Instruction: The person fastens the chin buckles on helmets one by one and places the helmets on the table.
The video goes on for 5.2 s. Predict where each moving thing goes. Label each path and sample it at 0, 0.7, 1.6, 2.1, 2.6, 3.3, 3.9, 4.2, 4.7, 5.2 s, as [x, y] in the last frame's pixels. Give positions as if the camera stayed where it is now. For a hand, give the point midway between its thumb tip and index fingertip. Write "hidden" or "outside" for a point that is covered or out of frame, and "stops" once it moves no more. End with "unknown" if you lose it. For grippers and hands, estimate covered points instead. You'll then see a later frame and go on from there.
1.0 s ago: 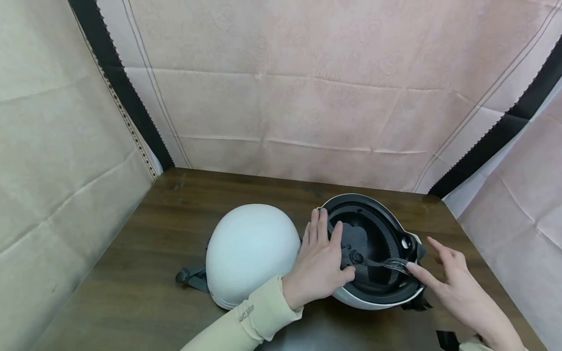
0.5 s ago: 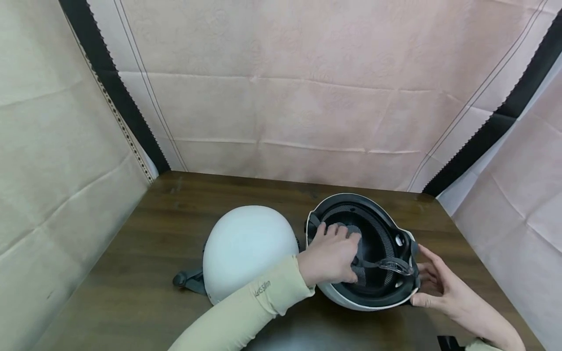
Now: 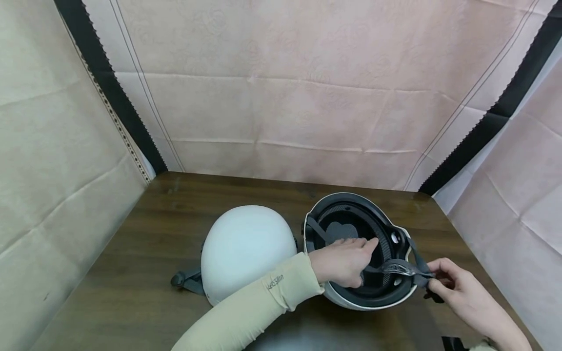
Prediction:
left hand: [369, 263] [389, 254] [389, 241] [372, 215] [369, 219] [376, 240] [370, 237] [371, 237] [370, 247] unknown
right hand: [420, 275] [427, 246] [407, 242] [408, 240] [402, 238] [387, 242] [391, 241] [389, 242] [386, 247] unknown

